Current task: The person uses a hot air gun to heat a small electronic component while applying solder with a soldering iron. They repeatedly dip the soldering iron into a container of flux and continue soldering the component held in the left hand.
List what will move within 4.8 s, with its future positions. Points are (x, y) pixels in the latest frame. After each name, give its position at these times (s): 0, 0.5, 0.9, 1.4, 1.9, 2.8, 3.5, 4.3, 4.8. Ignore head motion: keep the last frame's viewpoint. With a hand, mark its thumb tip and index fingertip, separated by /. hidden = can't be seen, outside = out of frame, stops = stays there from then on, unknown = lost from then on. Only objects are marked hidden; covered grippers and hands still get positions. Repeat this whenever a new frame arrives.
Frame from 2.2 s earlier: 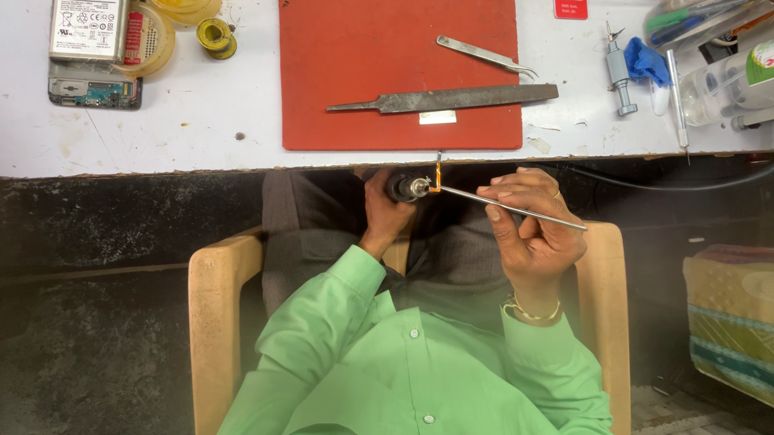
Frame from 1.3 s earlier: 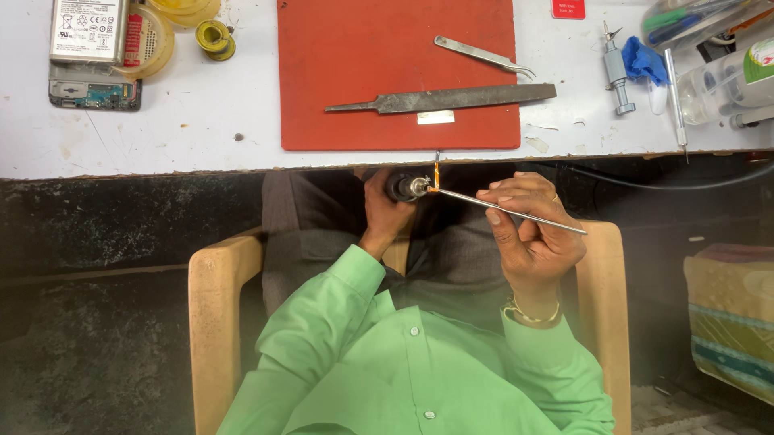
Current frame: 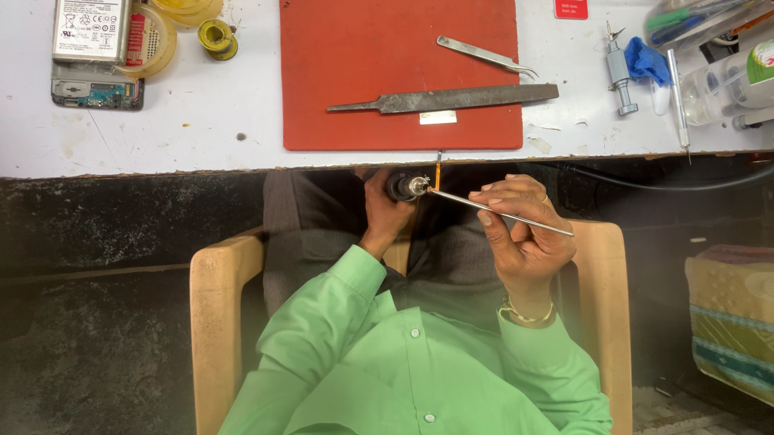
black hot air gun: (406, 185) (406, 185) (406, 185) (405, 184) (393, 184) stops
long thin pointed metal tool: (501, 213) (501, 213) (501, 213) (499, 212) (491, 211) outside outside outside outside
left hand: (419, 186)/(408, 176) (420, 186)/(407, 175) (421, 185)/(407, 178) (420, 186)/(404, 177) (406, 182)/(394, 172) stops
right hand: (477, 209)/(492, 203) (478, 209)/(493, 204) (478, 208)/(492, 203) (474, 208)/(490, 202) (469, 207)/(483, 199) outside outside outside outside

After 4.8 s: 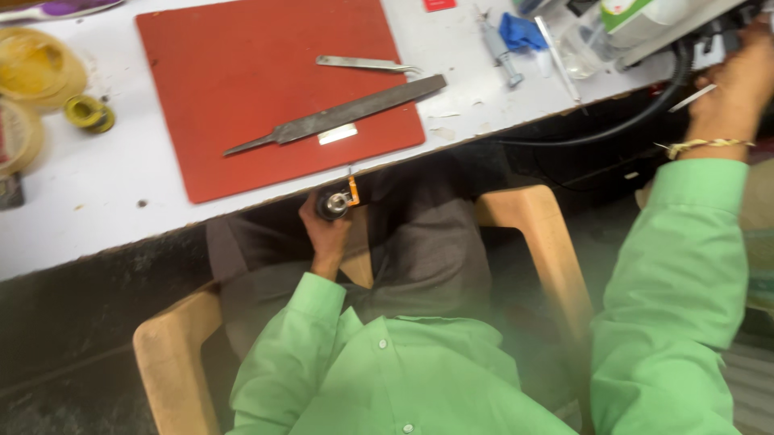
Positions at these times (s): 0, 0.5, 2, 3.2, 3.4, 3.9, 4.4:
black hot air gun: (333, 204) (343, 202) stops
long thin pointed metal tool: (708, 91) hidden (429, 225) (424, 226) stops
left hand: (346, 199)/(337, 195) (355, 200)/(342, 193) stops
right hand: (767, 4)/(747, 19) (713, 128)/(679, 141) (416, 229)/(420, 216) (410, 229)/(413, 219) stops

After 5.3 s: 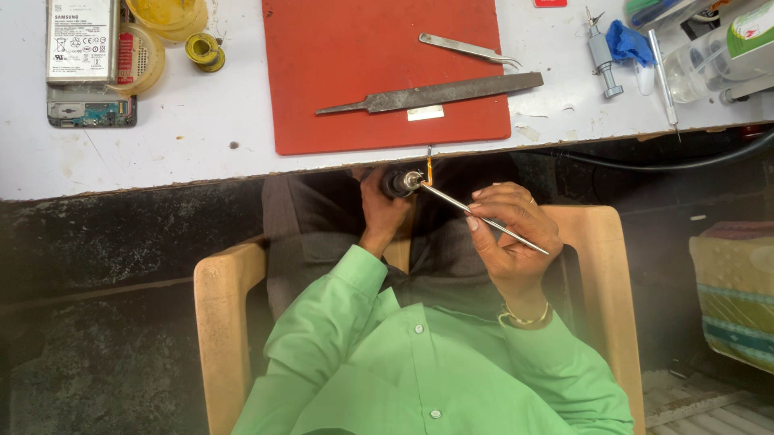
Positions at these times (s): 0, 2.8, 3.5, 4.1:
long thin pointed metal tool: (486, 219) hidden (504, 213) (492, 212)
right hand: (469, 217)/(476, 208) outside (496, 212)/(499, 200) (484, 214)/(486, 203)

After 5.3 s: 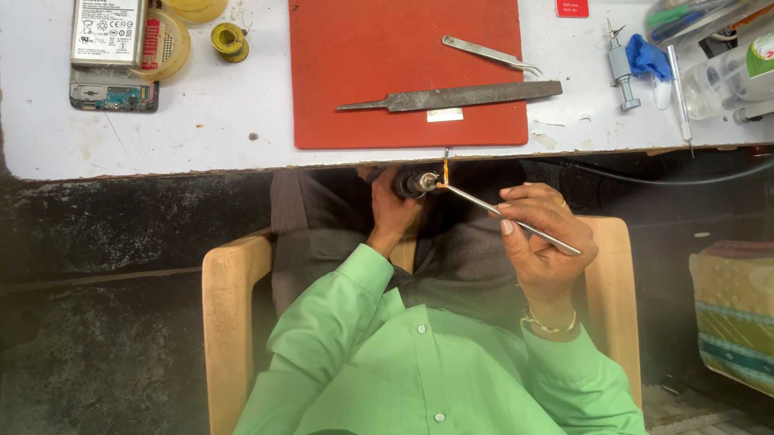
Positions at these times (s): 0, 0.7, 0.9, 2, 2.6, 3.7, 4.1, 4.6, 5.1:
long thin pointed metal tool: (510, 219) (506, 220) (503, 222) (497, 224) (496, 224) (495, 227) (496, 227) (508, 220) (533, 210)
right hand: (501, 217)/(504, 207) (498, 220)/(500, 210) (493, 223)/(496, 210) (491, 218)/(486, 212) (489, 220)/(485, 214) (486, 221)/(482, 215) (490, 221)/(485, 215) (498, 218)/(498, 211) (520, 206)/(519, 195)

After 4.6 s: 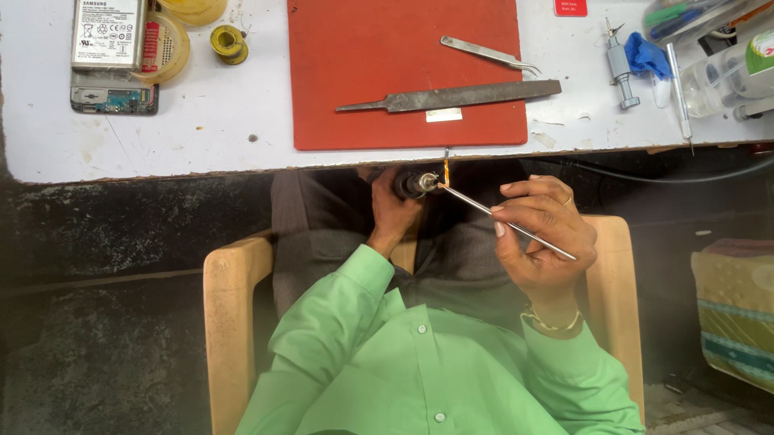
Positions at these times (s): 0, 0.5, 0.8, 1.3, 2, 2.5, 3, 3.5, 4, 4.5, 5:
long thin pointed metal tool: (508, 221) (532, 212) (513, 216) (502, 224) (496, 226) (495, 227) (496, 227) (505, 225) (505, 218) stops
right hand: (498, 219)/(498, 213) (520, 207)/(519, 197) (501, 216)/(507, 207) (491, 219)/(493, 215) (488, 218)/(488, 218) (486, 217)/(486, 217) (487, 216)/(487, 218) (495, 217)/(496, 215) stops

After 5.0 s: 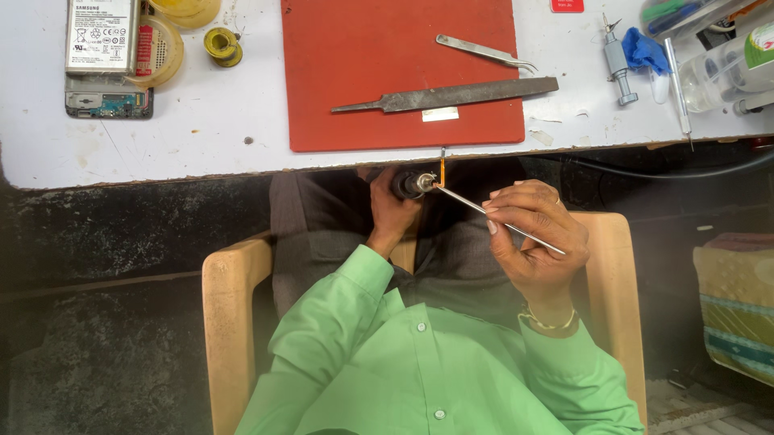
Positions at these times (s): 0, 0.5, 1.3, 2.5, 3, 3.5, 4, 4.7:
long thin pointed metal tool: (499, 220) (499, 220) (498, 220) (500, 218) (500, 218) (499, 220) (508, 221) (476, 123)
right hand: (489, 216)/(491, 212) (489, 216)/(491, 213) (488, 217)/(489, 212) (491, 215)/(490, 211) (490, 215)/(491, 211) (489, 215)/(489, 213) (498, 216)/(498, 213) (458, 126)/(459, 108)

